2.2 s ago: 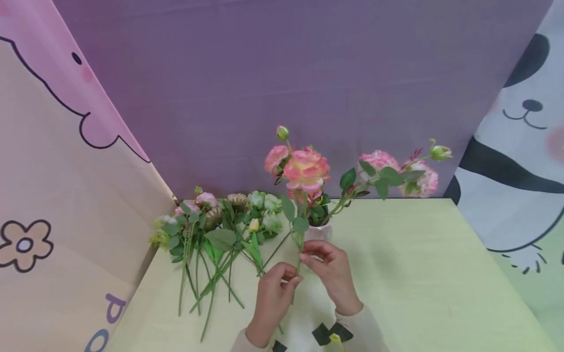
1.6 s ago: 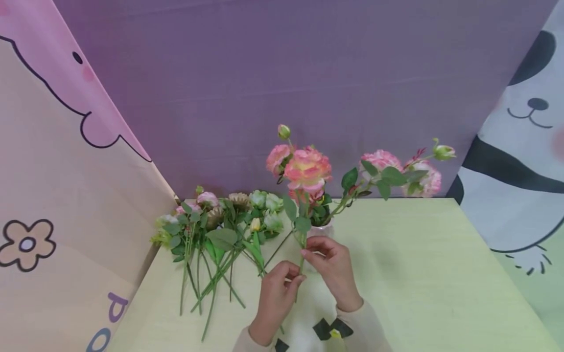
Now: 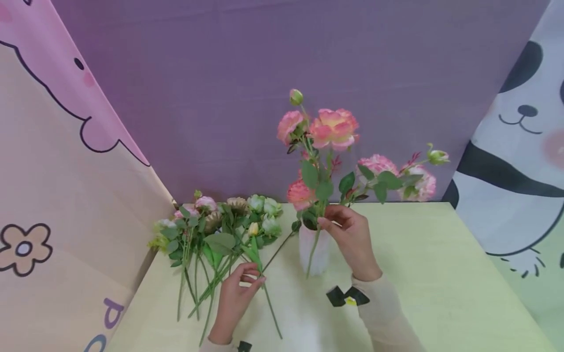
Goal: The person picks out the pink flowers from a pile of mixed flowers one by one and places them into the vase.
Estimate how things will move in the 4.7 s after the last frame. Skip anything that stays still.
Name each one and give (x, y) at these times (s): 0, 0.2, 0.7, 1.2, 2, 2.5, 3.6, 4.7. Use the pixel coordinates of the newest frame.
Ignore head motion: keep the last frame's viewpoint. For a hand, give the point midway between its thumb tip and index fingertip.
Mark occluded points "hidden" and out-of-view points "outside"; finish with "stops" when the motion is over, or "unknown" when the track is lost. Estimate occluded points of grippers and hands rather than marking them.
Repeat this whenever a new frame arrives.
coral-pink peony stem: (321, 159) (316, 153) (311, 141) (304, 133) (300, 120) (297, 122) (289, 151) (267, 181)
left hand: (263, 270) (261, 270) (248, 268) (228, 268) (201, 262) (193, 264) (187, 275) (189, 276)
right hand: (321, 216) (322, 209) (320, 194) (315, 183) (314, 166) (315, 167) (313, 193) (304, 211)

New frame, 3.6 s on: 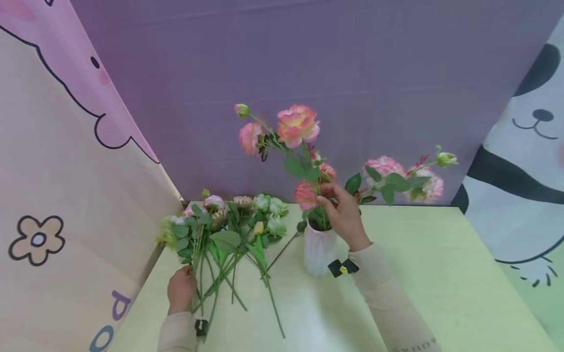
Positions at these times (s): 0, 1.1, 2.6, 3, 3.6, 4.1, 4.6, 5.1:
coral-pink peony stem: (297, 152) (274, 181) (277, 188) (277, 187) (274, 190) (272, 192) stops
pale pink peony stem: (199, 225) (199, 225) (201, 224) (199, 221) (198, 216) (197, 208) (194, 202) (187, 194)
left hand: (193, 272) (195, 272) (198, 272) (198, 270) (199, 267) (203, 261) (202, 258) (199, 255)
right hand: (320, 194) (311, 212) (313, 217) (313, 218) (312, 223) (312, 223) (309, 221) (317, 223)

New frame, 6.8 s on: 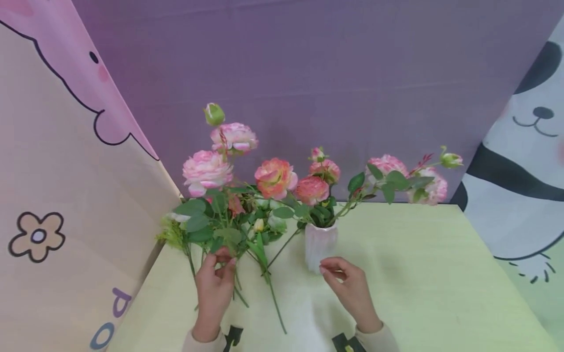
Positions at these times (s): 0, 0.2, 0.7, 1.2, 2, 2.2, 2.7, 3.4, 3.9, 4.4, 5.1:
pale pink peony stem: (215, 187) (231, 186) (281, 193) (330, 200) (333, 203) (332, 201) (334, 193) (335, 167) (347, 143) (351, 129) (366, 122)
left hand: (234, 256) (245, 256) (274, 264) (302, 273) (311, 272) (312, 271) (312, 267) (250, 256) (217, 256) (207, 256) (201, 250)
right hand: (321, 266) (318, 268) (309, 269) (314, 255) (315, 254) (315, 253) (316, 247) (324, 217) (334, 194) (337, 179) (347, 167)

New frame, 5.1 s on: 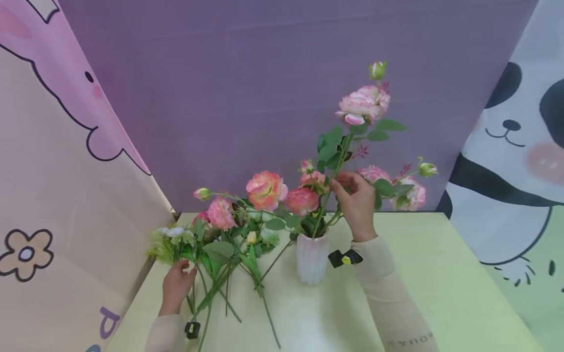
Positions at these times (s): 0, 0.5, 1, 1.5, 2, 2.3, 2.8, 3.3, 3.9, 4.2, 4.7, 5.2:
pale pink peony stem: (352, 134) (338, 139) (321, 145) (310, 153) (314, 162) (325, 167) (323, 176) (323, 180) stops
deep pink rose: (199, 235) (199, 235) (199, 235) (199, 235) (199, 235) (199, 235) (199, 235) (201, 234) (199, 231) (195, 223) (189, 211) (185, 204)
left hand: (193, 263) (195, 264) (198, 265) (198, 266) (199, 268) (199, 268) (198, 270) (200, 274) (200, 273) (200, 268) (200, 260) (199, 261)
right hand: (335, 177) (329, 182) (320, 187) (314, 195) (317, 203) (321, 208) (317, 218) (318, 223) (319, 220) (323, 222) (331, 237) (332, 252)

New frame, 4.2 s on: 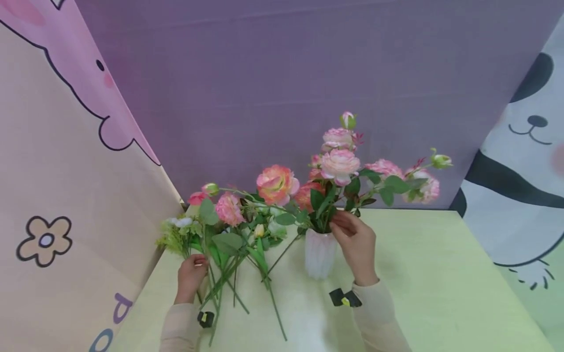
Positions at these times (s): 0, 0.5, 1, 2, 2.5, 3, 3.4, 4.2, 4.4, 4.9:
deep pink rose: (203, 215) (198, 203) (193, 197) (187, 200) (188, 201) (190, 200) (184, 197) (178, 195) (183, 193) (193, 192)
left hand: (208, 260) (208, 252) (207, 254) (199, 262) (200, 263) (201, 262) (199, 260) (195, 258) (200, 258) (212, 260)
right hand: (333, 218) (341, 234) (341, 249) (337, 253) (337, 253) (338, 253) (339, 254) (341, 256) stops

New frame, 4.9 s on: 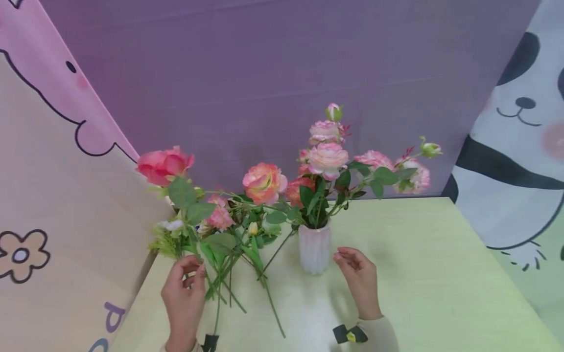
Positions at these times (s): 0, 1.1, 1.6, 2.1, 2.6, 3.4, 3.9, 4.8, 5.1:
deep pink rose: (179, 196) (286, 200) (313, 204) (328, 201) (343, 195) (371, 124) (371, 104) (327, 138) (309, 154)
left hand: (203, 263) (279, 262) (298, 262) (315, 259) (318, 250) (315, 231) (323, 227) stops
right hand: (337, 253) (328, 257) (317, 256) (318, 249) (325, 240) (346, 188) (348, 175) (326, 191) (319, 201)

